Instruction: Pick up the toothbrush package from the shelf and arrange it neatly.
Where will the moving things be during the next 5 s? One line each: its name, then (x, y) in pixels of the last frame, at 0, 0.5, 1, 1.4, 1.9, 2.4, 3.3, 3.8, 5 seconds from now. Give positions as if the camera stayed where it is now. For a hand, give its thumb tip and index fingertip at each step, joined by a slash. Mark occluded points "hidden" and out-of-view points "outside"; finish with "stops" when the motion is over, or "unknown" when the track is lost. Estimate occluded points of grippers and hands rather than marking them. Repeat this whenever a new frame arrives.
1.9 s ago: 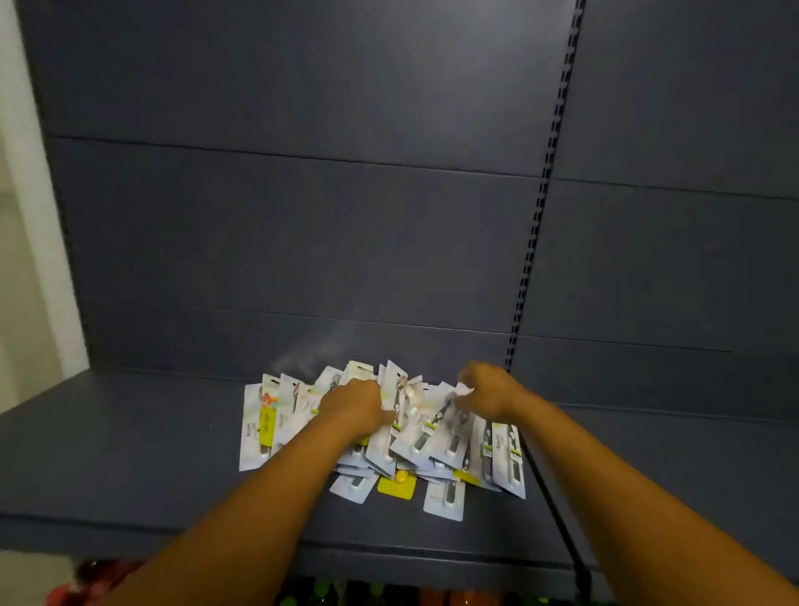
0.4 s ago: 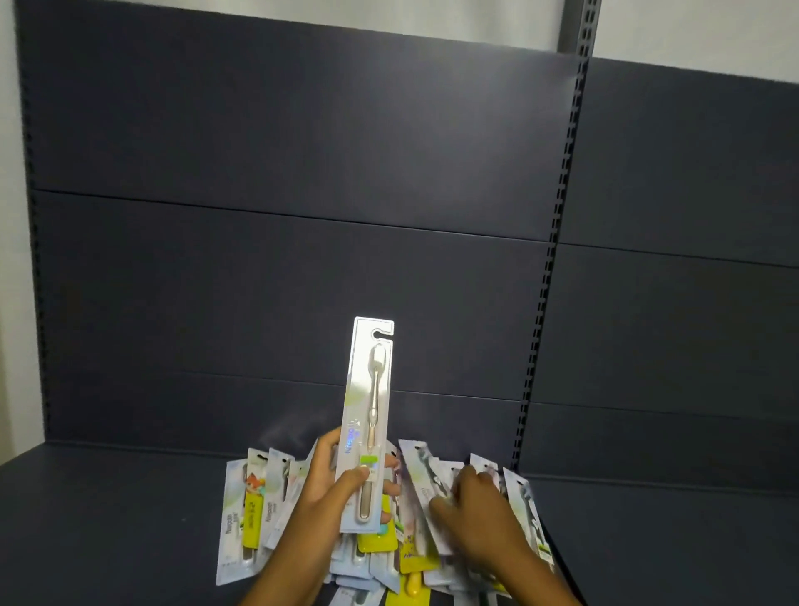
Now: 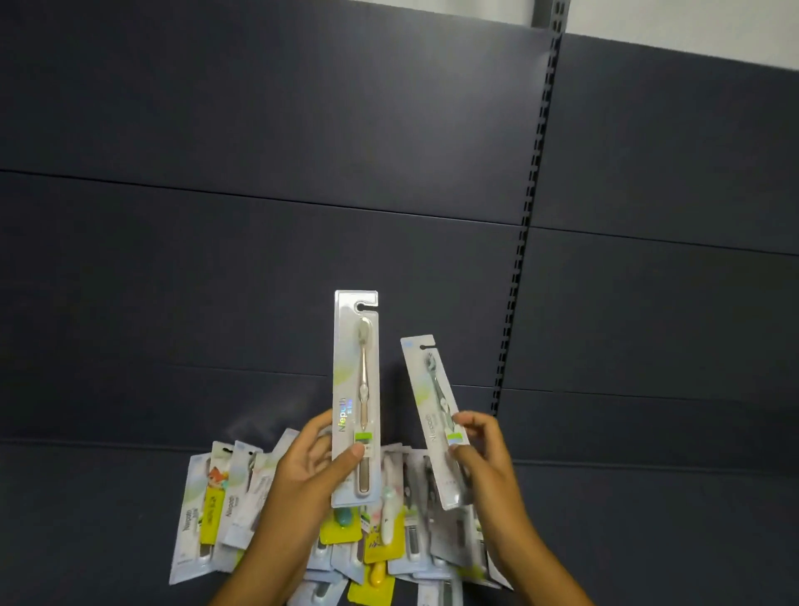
brown toothbrush package: (357, 397) (521, 390) (683, 419) (759, 461) (789, 516) (738, 550) (728, 537) stops
green toothbrush package: (436, 421) (578, 394) (714, 416) outside outside outside outside outside outside
left hand: (359, 451)/(350, 412) (546, 451)/(525, 414) (741, 487)/(708, 451) outside/(790, 492) outside (780, 565)/(735, 557) outside outside outside
right hand: (455, 448)/(452, 425) (619, 453)/(623, 420) (797, 487)/(798, 445) outside outside outside outside outside outside

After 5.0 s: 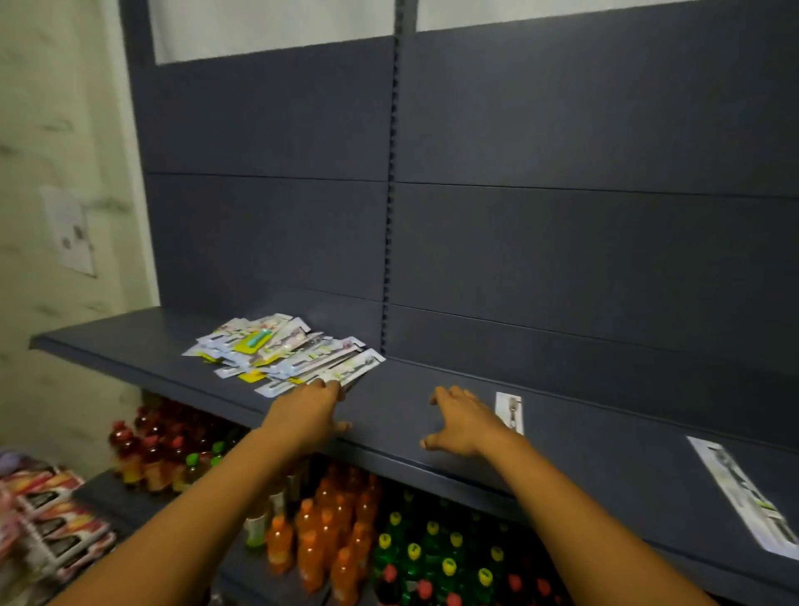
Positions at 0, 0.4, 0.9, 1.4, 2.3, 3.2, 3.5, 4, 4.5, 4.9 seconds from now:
blue toothbrush package: hidden hidden hidden (231, 323) (192, 283) (193, 275) (232, 270) (359, 306) (520, 345) (639, 339)
green toothbrush package: hidden hidden hidden hidden (120, 275) (110, 259) (113, 241) (191, 256) (435, 308) (650, 311)
left hand: (353, 422)/(342, 392) (212, 396)/(203, 373) (191, 337)/(183, 323) (226, 329)/(220, 325) (182, 308)/(186, 302) (185, 299)/(192, 292) (223, 294)/(230, 286) (345, 343)/(353, 330) (507, 386)/(511, 370) (637, 382)/(631, 366)
right hand: (420, 440)/(433, 399) (272, 401)/(287, 367) (232, 340)/(245, 318) (240, 314)/(258, 302) (224, 326)/(235, 329) (233, 313)/(241, 303) (278, 313)/(277, 295) (398, 373)/(409, 345) (574, 432)/(593, 404) (742, 430)/(761, 402)

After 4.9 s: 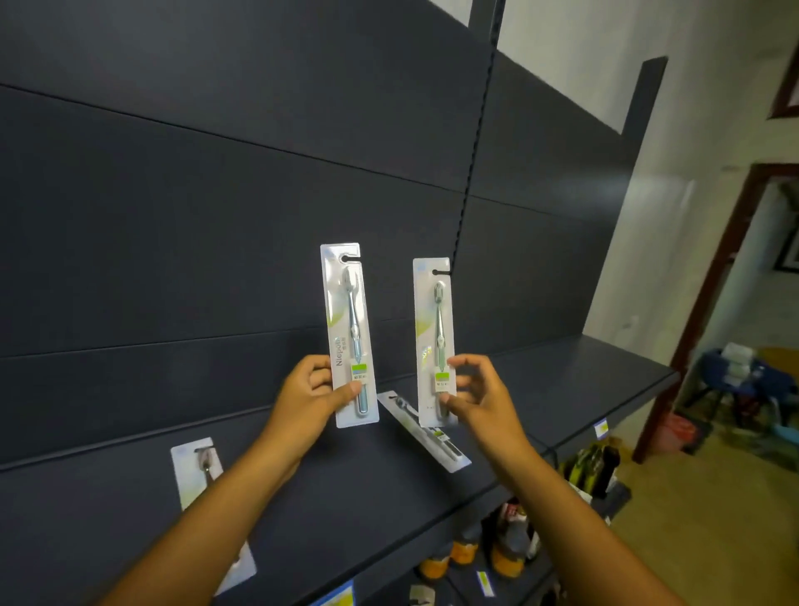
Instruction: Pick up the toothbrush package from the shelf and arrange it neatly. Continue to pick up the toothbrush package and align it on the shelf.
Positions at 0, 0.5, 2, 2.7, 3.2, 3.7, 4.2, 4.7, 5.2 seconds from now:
blue toothbrush package: (348, 335) (384, 335) (347, 463) (339, 463) stops
green toothbrush package: (436, 342) (449, 360) (445, 420) stops
left hand: (358, 386)/(345, 367) (409, 376)/(393, 363) (373, 474)/(357, 475) (279, 486)/(245, 466) unknown
right hand: (442, 398)/(448, 368) (464, 395)/(464, 372) (397, 399)/(392, 369) (376, 442)/(365, 399) outside unknown

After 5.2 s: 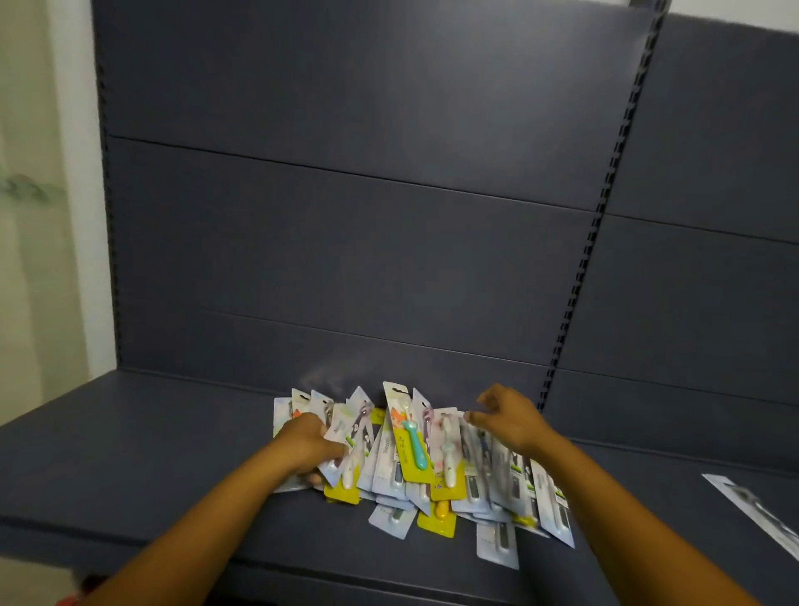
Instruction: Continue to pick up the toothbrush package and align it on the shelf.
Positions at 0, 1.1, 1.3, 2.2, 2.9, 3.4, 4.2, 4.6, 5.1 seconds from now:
pink toothbrush package: (346, 435) (404, 389) (454, 385) outside outside outside (743, 463) (647, 507) (641, 519)
pink toothbrush package: hidden (518, 427) (559, 412) outside outside outside outside (681, 512) (675, 512)
left hand: (345, 450)/(329, 453) (405, 446)/(398, 413) (458, 444)/(450, 410) outside outside outside outside/(775, 500) (686, 540)/(661, 512) (680, 543)/(635, 518)
right hand: (466, 413)/(480, 403) (514, 437)/(529, 420) (579, 420)/(579, 406) outside outside outside outside (727, 529)/(717, 512) (715, 525)/(710, 512)

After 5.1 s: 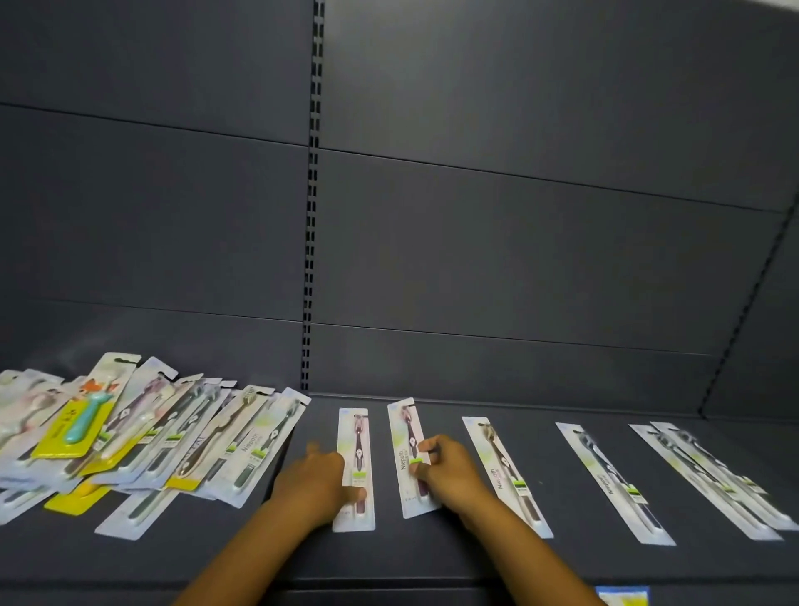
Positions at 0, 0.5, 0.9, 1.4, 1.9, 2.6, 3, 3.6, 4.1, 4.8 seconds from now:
brown toothbrush package: hidden hidden hidden hidden hidden outside outside outside outside (216, 372)
green toothbrush package: hidden hidden hidden hidden hidden hidden hidden hidden (158, 411) (350, 364)
left hand: (365, 488)/(342, 469) (347, 454)/(334, 439) (312, 470)/(300, 444) (158, 486)/(146, 440) outside outside outside outside outside (178, 459)/(168, 372)
right hand: (416, 465)/(419, 453) (417, 466)/(420, 458) (407, 463)/(416, 443) (327, 491)/(350, 420) (153, 461)/(207, 400) (123, 425)/(167, 396) (154, 408)/(185, 394) (141, 445)/(183, 435) (160, 413)/(189, 402) (366, 420)/(362, 383)

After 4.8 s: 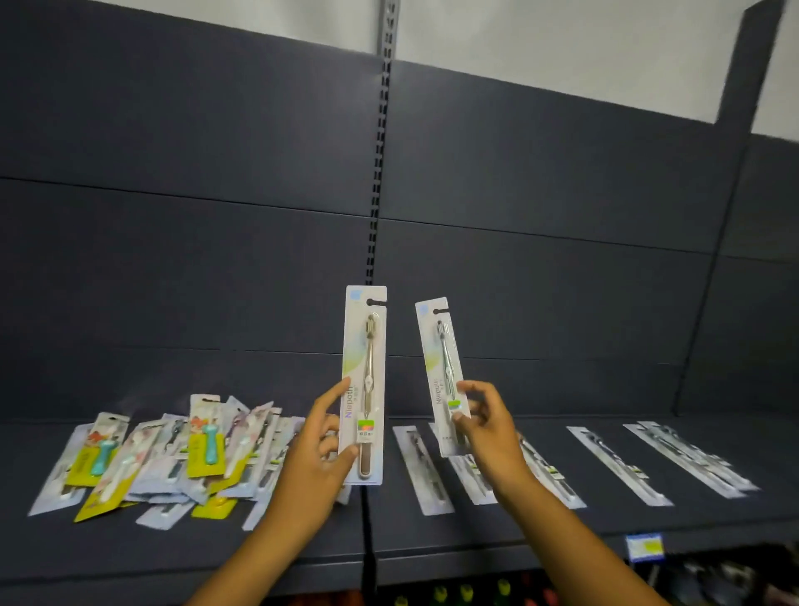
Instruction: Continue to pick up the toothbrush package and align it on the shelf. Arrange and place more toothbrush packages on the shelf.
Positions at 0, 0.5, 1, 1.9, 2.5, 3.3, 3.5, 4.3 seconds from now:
brown toothbrush package: (363, 385) (525, 393) (552, 381) (564, 470) stops
green toothbrush package: (443, 376) (614, 394) (626, 367) (665, 386) (688, 393) (769, 413) (770, 426) (734, 453)
left hand: (355, 443)/(353, 382) (532, 449)/(529, 390) (572, 421)/(555, 378) (582, 481)/(562, 464) (620, 428)/(595, 409) (729, 425)/(692, 405) (750, 431)/(714, 414) (726, 445)/(697, 429)
right hand: (458, 416)/(456, 388) (628, 439)/(629, 411) (641, 400)/(641, 378) (677, 418)/(675, 396) (700, 421)/(699, 401) (783, 435)/(775, 418) (783, 445)/(776, 431) (741, 459)/(738, 454)

